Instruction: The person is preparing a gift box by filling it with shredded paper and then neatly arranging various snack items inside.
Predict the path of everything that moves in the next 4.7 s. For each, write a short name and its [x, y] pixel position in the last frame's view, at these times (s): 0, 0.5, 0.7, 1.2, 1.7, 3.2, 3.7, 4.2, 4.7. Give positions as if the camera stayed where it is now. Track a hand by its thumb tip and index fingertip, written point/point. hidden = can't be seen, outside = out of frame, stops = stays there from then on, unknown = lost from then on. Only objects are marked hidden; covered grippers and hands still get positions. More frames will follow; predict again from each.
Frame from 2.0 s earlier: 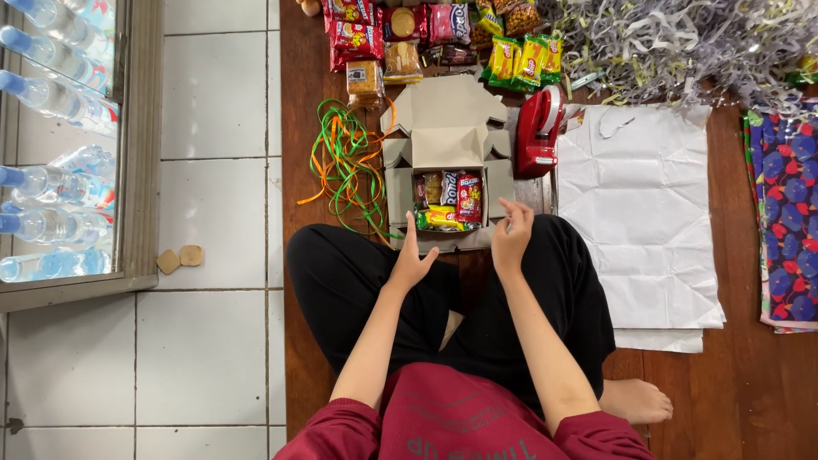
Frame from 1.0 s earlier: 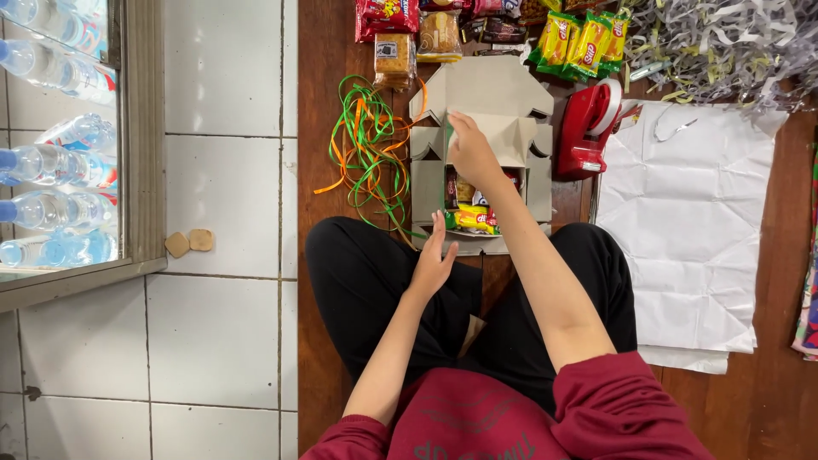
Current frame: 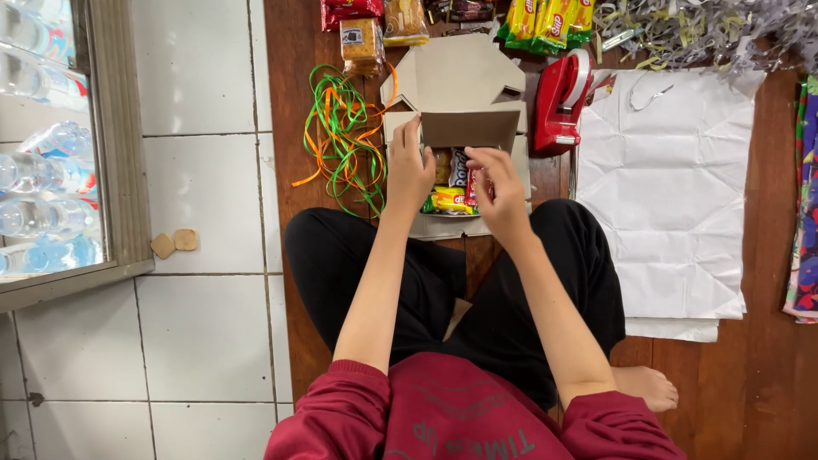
green and white floral gift box: [463, 179] [464, 183] [460, 182] [461, 180] [460, 183] [461, 196] [456, 198] [449, 201] [450, 209]
left hand: [427, 148]/[421, 115] [411, 189]/[421, 161] [398, 184]/[410, 167] [412, 181]/[410, 179] [407, 182]/[405, 179] [414, 235]/[414, 193] [418, 227]/[413, 214] [413, 231]/[408, 215] [416, 240]/[408, 213]
right hand: [478, 173]/[464, 148] [429, 180]/[418, 162] [427, 182]/[414, 171] [432, 186]/[418, 179] [413, 191]/[418, 189] [496, 207]/[506, 189] [499, 207]/[500, 205] [486, 213]/[491, 208] [475, 232]/[491, 217]

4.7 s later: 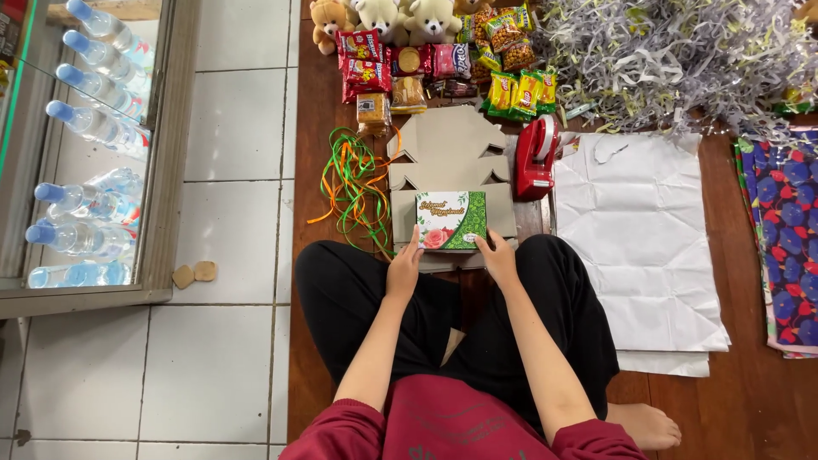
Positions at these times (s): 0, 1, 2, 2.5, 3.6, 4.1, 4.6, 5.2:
right hand: [472, 237]/[486, 230] [476, 245]/[485, 243] [486, 233]/[489, 220] [485, 233]/[489, 220] [487, 232]/[484, 211] [489, 231]/[489, 209] [485, 229]/[488, 221] [484, 228]/[486, 227]

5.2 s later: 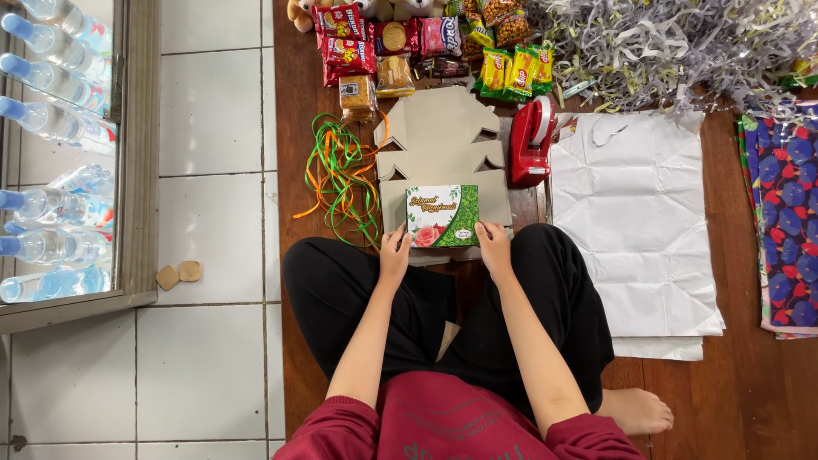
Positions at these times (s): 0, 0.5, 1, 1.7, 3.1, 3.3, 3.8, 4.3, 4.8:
green and white floral gift box: [442, 216] [442, 218] [440, 208] [444, 202] [443, 204] [444, 205] [444, 204] [445, 207] [446, 192]
left hand: [410, 235]/[405, 224] [409, 236]/[404, 221] [405, 234]/[401, 217] [412, 232]/[407, 222] [413, 235]/[409, 227] [413, 236]/[409, 227] [412, 235]/[409, 227] [416, 235]/[413, 234] [430, 192]/[430, 169]
right hand: [476, 224]/[478, 221] [477, 224]/[478, 221] [473, 223]/[476, 214] [473, 217]/[480, 215] [474, 216]/[487, 200] [476, 214]/[481, 200] [477, 212]/[480, 206] [484, 211]/[483, 206] [455, 190]/[450, 169]

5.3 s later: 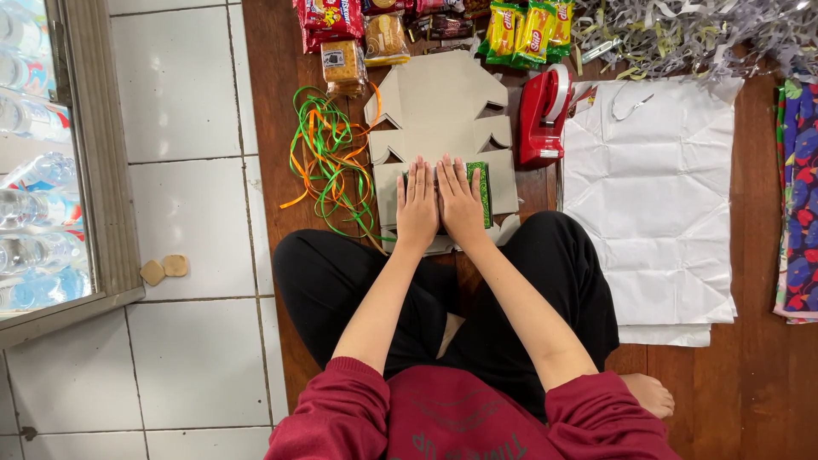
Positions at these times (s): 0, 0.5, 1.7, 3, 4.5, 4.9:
green and white floral gift box: [447, 195] [445, 199] [436, 213] [436, 216] [443, 174] [444, 172]
left hand: [434, 190]/[430, 163] [395, 212]/[375, 191] [394, 227]/[396, 218] [398, 226]/[396, 220] [428, 214]/[422, 175] [435, 214]/[403, 182]
right hand: [448, 189]/[444, 165] [495, 201]/[502, 180] [477, 221]/[476, 211] [473, 219]/[472, 208] [464, 210]/[473, 172] [457, 208]/[488, 179]

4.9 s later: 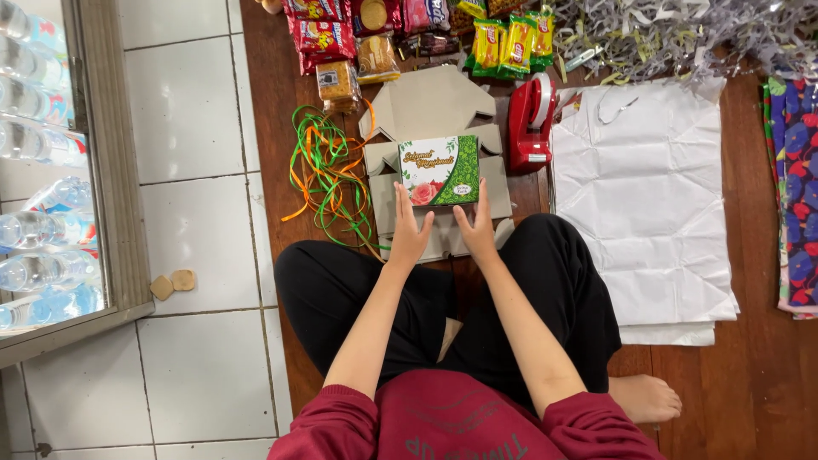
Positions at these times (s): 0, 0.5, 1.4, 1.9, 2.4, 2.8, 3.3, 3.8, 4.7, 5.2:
green and white floral gift box: [440, 172] [448, 171] [448, 177] [447, 181] [443, 176] [439, 176] [435, 183] [437, 181] [451, 149] [443, 132]
left hand: [433, 212]/[401, 183] [429, 215]/[409, 182] [417, 221]/[400, 200] [421, 216]/[403, 195] [414, 199]/[403, 185] [424, 175]/[405, 152] [442, 235]/[405, 164] [439, 225]/[427, 164] [417, 156]/[407, 132] [418, 163]/[399, 130]
right hand: [454, 206]/[482, 178] [467, 210]/[489, 182] [495, 207]/[492, 192] [487, 206]/[491, 193] [472, 210]/[481, 189] [432, 236]/[449, 216] [466, 224]/[477, 205] [464, 216]/[477, 216] [439, 162]/[473, 157] [452, 136]/[479, 123]

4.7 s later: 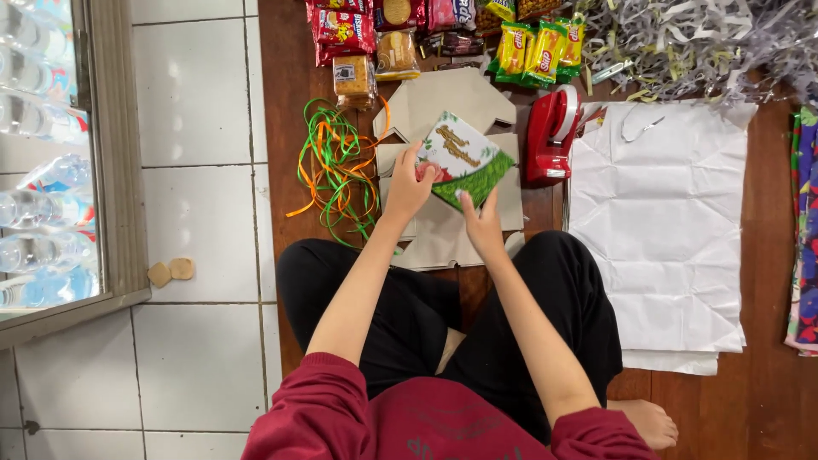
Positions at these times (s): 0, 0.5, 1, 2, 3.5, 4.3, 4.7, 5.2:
green and white floral gift box: [464, 162] [457, 143] stops
white-backed folded wrapping paper sheet: [658, 226] [658, 226] [658, 226] [658, 226] [658, 226] [658, 226] [654, 239] [678, 236]
left hand: [431, 171]/[422, 145] [432, 178]/[414, 141] [427, 190]/[412, 149] [479, 243]/[489, 232] [546, 222]/[563, 216] [512, 248]/[528, 241] [503, 255]/[518, 247] [576, 253]/[588, 239]
right hand: [457, 183]/[490, 177] [470, 154]/[497, 141] [474, 163]/[500, 147] [552, 233]/[553, 218] [581, 227]/[603, 226] [573, 237]/[595, 237] [567, 237]/[588, 235] [605, 240]/[605, 240]

